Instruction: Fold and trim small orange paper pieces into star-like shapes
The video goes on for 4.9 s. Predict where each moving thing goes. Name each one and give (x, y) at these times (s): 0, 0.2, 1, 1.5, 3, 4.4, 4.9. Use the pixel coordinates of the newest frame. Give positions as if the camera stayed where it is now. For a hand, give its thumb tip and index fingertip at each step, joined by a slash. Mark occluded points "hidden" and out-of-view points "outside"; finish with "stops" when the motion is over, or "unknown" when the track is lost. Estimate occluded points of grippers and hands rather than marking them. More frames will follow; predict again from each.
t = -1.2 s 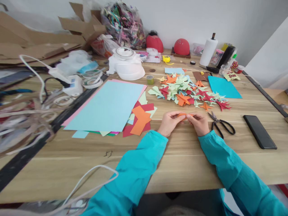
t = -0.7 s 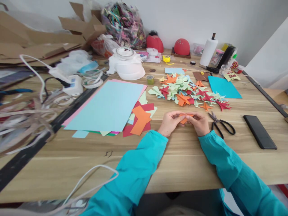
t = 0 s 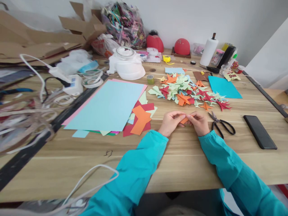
right hand: (187, 115)/(188, 118) (187, 115)/(188, 118) (192, 112)/(190, 119) (189, 114)/(189, 120) (186, 116)/(185, 114) stops

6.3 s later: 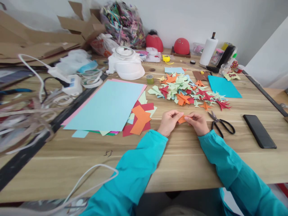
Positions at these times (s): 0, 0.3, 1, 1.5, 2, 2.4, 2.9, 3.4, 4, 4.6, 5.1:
small folded orange paper: (182, 119) (182, 119) (182, 117) (183, 113) (184, 114) (184, 115) (182, 113) (184, 116) (184, 118) stops
left hand: (185, 113)/(183, 117) (184, 113)/(182, 117) (183, 111)/(181, 112) (185, 114)/(180, 113) (187, 115)/(182, 120) (186, 114)/(182, 119) (180, 109)/(180, 109) (184, 115)/(182, 106) (184, 113)/(184, 112) (186, 117)/(184, 113) (185, 115)/(183, 112)
right hand: (184, 118)/(187, 119) (185, 117)/(188, 120) (188, 114)/(189, 119) (184, 117)/(186, 121) (184, 118)/(186, 123) (188, 113)/(186, 122) (186, 115)/(188, 126) (187, 115)/(185, 119) (186, 117)/(186, 116) (186, 115)/(186, 117) (186, 116)/(186, 118)

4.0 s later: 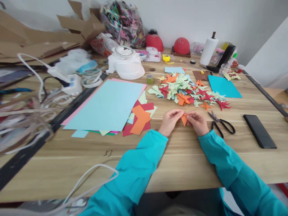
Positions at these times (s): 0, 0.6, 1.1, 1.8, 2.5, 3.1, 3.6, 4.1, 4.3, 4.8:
left hand: (184, 113)/(185, 112) (186, 116)/(185, 112) (185, 115)/(183, 112) (185, 116)/(185, 112) (186, 115)/(186, 112) (187, 118)/(187, 112) (185, 114)/(184, 113) (183, 111)/(183, 111) (185, 114)/(185, 111) (184, 116)/(184, 113)
right hand: (186, 116)/(186, 115) (186, 115)/(187, 117) (186, 116)/(186, 118) (188, 114)/(188, 114) (190, 112)/(190, 117) (189, 112)/(190, 117) (187, 114)/(187, 120) (188, 113)/(190, 119) (190, 111)/(191, 119) (190, 111)/(189, 119)

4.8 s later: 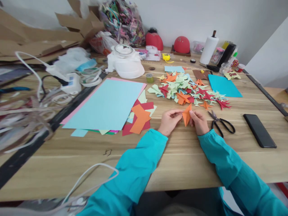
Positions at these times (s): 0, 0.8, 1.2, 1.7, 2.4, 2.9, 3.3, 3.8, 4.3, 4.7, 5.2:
small folded orange paper: (187, 115) (185, 116) (186, 116) (186, 116) (186, 116) (186, 116) (182, 122) (184, 118) (185, 117) (184, 117) (181, 116)
left hand: (184, 115)/(184, 112) (186, 114)/(183, 111) (187, 116)/(184, 112) (188, 118)/(184, 114) (188, 117)/(184, 114) (185, 113)/(184, 111) (187, 115)/(185, 116) (184, 113)/(181, 107) (185, 113)/(185, 110) (186, 114)/(185, 110) (180, 109)/(181, 106)
right hand: (190, 111)/(189, 118) (187, 113)/(188, 110) (186, 114)/(188, 117) (185, 115)/(189, 119) (186, 116)/(191, 120) (188, 113)/(191, 119) (181, 121)/(185, 122) (186, 115)/(188, 114) (185, 114)/(187, 114) (186, 114)/(188, 123) (181, 123)/(182, 122)

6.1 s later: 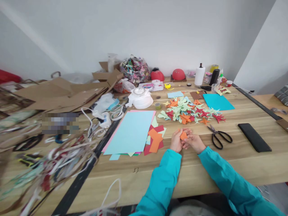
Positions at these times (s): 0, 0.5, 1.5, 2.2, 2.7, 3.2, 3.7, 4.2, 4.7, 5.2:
small folded orange paper: (183, 136) (184, 133) (185, 134) (184, 135) (185, 131) (185, 133) (185, 132) (189, 130) (186, 129) (188, 132)
left hand: (184, 128)/(187, 129) (179, 125)/(186, 126) (185, 127)/(187, 126) (179, 124)/(186, 129) (189, 131)/(190, 129) (183, 126)/(186, 128) (181, 125)/(184, 127) (189, 130)/(190, 127) (184, 129)/(183, 125) (189, 132)/(188, 127)
right hand: (184, 139)/(184, 140) (185, 138)/(184, 138) (185, 138)/(185, 139) (184, 139)/(185, 141) (187, 136)/(186, 138) (186, 138)/(186, 139) (187, 135)/(188, 138) (191, 132)/(191, 135) (193, 130)/(191, 130) (192, 134)/(188, 134)

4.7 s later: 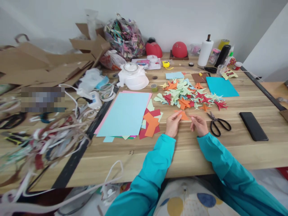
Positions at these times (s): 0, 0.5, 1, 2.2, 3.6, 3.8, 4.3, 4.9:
left hand: (182, 115)/(181, 110) (187, 119)/(186, 114) (186, 118)/(186, 114) (187, 119)/(187, 116) stops
right hand: (191, 117)/(189, 116) (190, 121)/(186, 120) (190, 121)/(187, 121) (189, 121)/(189, 120) stops

